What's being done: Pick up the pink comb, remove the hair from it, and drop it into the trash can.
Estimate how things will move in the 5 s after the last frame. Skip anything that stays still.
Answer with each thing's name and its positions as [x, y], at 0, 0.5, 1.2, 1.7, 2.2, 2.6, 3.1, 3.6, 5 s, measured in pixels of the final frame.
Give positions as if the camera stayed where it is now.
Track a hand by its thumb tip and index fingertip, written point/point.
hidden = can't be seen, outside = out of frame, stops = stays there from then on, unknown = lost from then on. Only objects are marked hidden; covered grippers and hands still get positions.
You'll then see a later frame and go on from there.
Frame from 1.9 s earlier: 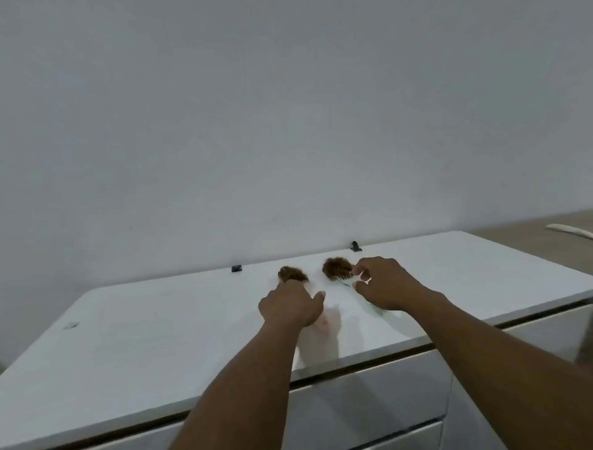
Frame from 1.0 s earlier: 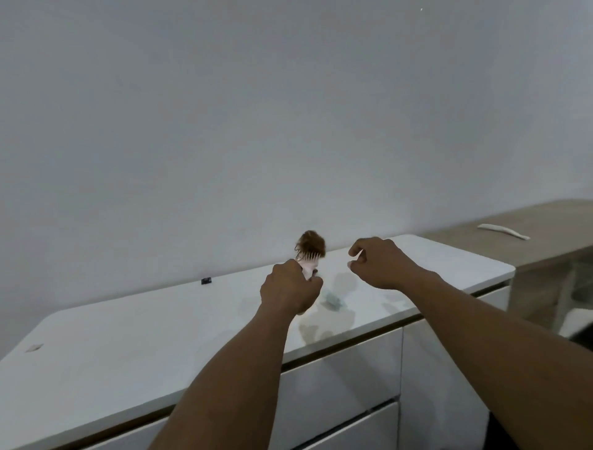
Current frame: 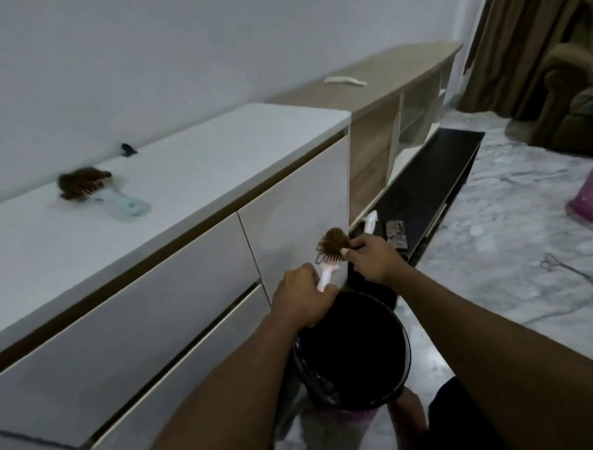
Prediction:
pink hairbrush: [327, 272] [332, 347] [335, 333] [334, 328] [330, 327] [331, 331] [330, 326] [332, 329] [330, 332]
brown hair clump: [333, 243] [342, 318] [342, 305] [347, 303] [338, 301] [343, 303] [350, 307] stops
left hand: [334, 284]/[318, 287] [333, 361]/[326, 357] [340, 342]/[339, 341] [340, 336]/[339, 337] [333, 336]/[331, 338] [334, 338]/[332, 340] [333, 335]/[330, 337] [334, 338]/[330, 339] [332, 341]/[329, 342]
right hand: [339, 249]/[347, 249] [346, 327]/[350, 333] [355, 313]/[351, 314] [353, 315]/[349, 315] [340, 305]/[341, 306] [335, 303]/[345, 297] [351, 311]/[346, 306] [336, 305]/[341, 301] [340, 302]/[342, 304]

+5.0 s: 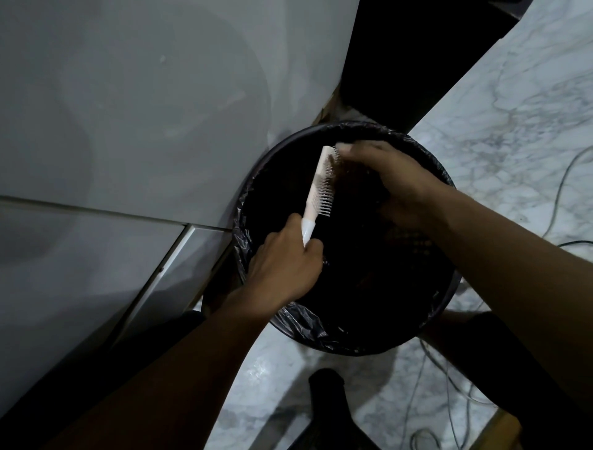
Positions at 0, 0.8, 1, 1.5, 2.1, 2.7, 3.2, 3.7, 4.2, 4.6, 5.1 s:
pink hairbrush: [309, 218] [315, 217] [308, 217] [311, 219] [304, 220] [304, 215] [299, 212] [314, 214] [300, 210] [315, 210] [301, 209]
brown hair clump: [357, 174] [367, 158] [368, 155] [354, 174] [368, 155] [358, 178] [360, 191] hidden hidden hidden hidden
left hand: [314, 238]/[306, 239] [319, 234]/[315, 244] [314, 232]/[312, 241] [317, 236]/[313, 244] [312, 234]/[310, 245] [310, 233]/[302, 234] [305, 229]/[300, 231] [315, 233]/[307, 232] [306, 227]/[303, 229] [317, 229]/[313, 237] [307, 224]/[302, 234]
right hand: [336, 156]/[337, 157] [341, 161]/[344, 155] [343, 167]/[341, 163] [313, 189]/[323, 171] [345, 173]/[343, 177] [331, 201]/[329, 196] [345, 210]/[350, 206] [341, 202]/[329, 205] [346, 181]/[344, 196] [350, 204]/[323, 190] [348, 190]/[344, 202]

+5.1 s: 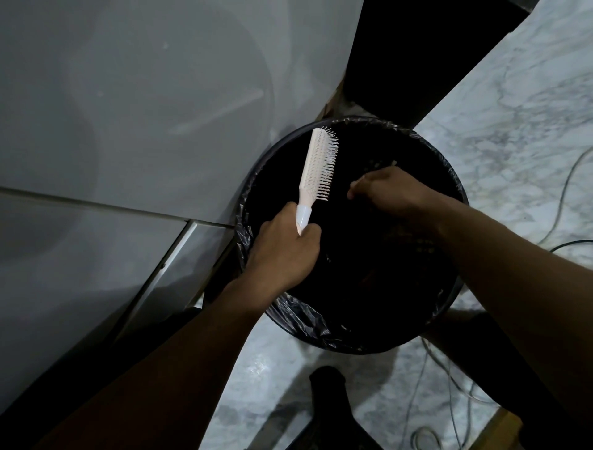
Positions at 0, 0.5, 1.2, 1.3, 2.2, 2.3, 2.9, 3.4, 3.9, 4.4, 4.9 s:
pink hairbrush: [305, 205] [320, 215] [319, 210] [317, 210] [324, 214] [324, 214] [314, 208] [315, 210] [313, 211] [309, 222] [322, 213]
left hand: [311, 220]/[306, 231] [324, 234]/[323, 245] [324, 229]/[323, 238] [322, 228]/[322, 239] [329, 234]/[329, 242] [327, 234]/[330, 241] [323, 227]/[323, 235] [322, 230]/[323, 237] [320, 230]/[320, 238] [315, 238]/[316, 243] [353, 262]/[336, 269]
right hand: [352, 186]/[348, 199] [325, 168]/[326, 185] [346, 158]/[348, 182] [362, 154]/[352, 176] [362, 151]/[356, 174] [381, 144]/[363, 169] [335, 170]/[337, 195] [323, 176]/[333, 200] [358, 169]/[359, 195] [345, 203]/[350, 198] [391, 161]/[398, 174]

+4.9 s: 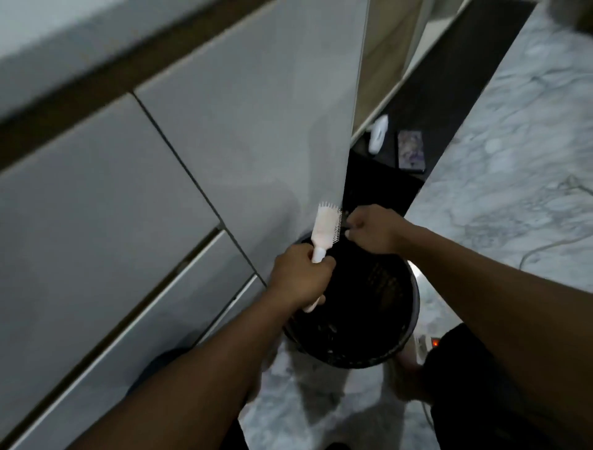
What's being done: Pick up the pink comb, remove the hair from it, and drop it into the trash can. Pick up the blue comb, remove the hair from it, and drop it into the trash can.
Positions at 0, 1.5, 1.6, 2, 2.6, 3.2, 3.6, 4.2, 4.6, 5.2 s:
pink hairbrush: [321, 248] hidden hidden outside outside outside outside outside outside hidden
light blue hairbrush: hidden hidden hidden hidden hidden hidden outside hidden hidden [329, 293]
brown hair clump: hidden outside outside outside outside outside outside hidden hidden [329, 248]

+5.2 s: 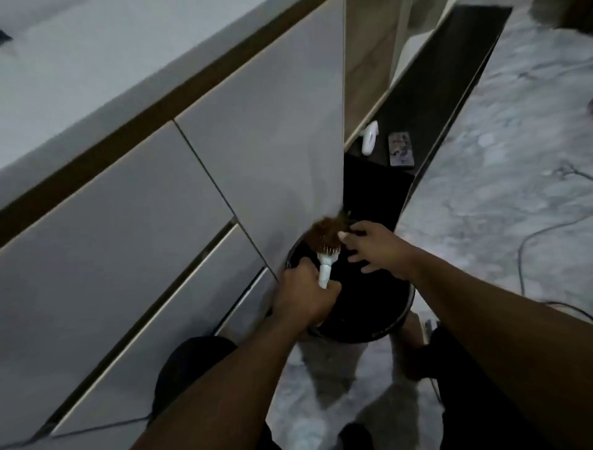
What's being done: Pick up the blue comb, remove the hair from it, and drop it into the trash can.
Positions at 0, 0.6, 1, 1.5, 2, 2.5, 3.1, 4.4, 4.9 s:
light blue hairbrush: [325, 266] [328, 280] [326, 272] [326, 271] [320, 270] [324, 267] [320, 267] stops
brown hair clump: [325, 234] [329, 251] [329, 246] [335, 239] [331, 244] [335, 240] [332, 242] [338, 243] [352, 239]
left hand: [335, 280]/[318, 278] [335, 294]/[323, 287] [330, 271]/[323, 285] [333, 272]/[327, 278] [326, 272]/[320, 276] [331, 270]/[325, 273] [325, 271]/[320, 275] stops
right hand: [339, 233]/[347, 230] [338, 258]/[342, 264] [341, 252]/[343, 258] [332, 242]/[340, 238] [342, 241]/[343, 241] [338, 235]/[339, 237] [333, 239]/[329, 236] [323, 255]/[330, 248] [342, 248]/[344, 252]

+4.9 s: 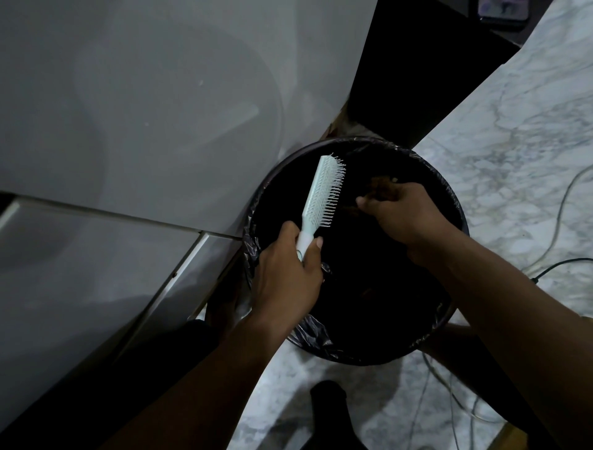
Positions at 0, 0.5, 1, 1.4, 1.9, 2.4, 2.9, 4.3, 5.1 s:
light blue hairbrush: [307, 234] [313, 232] [311, 231] [302, 230] [313, 235] [307, 234] [329, 247] [321, 237] [318, 239]
brown hair clump: [381, 189] [306, 193] hidden hidden hidden hidden hidden hidden hidden
left hand: [320, 234]/[305, 249] [327, 236]/[307, 247] [325, 235]/[306, 247] [316, 231]/[299, 248] [327, 236]/[309, 249] [321, 230]/[311, 250] [343, 247]/[330, 265] [335, 236]/[320, 256] [331, 238]/[321, 258]
right hand: [353, 197]/[354, 201] [359, 203]/[356, 191] [339, 194]/[337, 226] [358, 179]/[357, 207] [337, 182]/[333, 203] [361, 178]/[356, 192] [341, 177]/[365, 199] [346, 178]/[352, 199] [340, 186]/[338, 221]

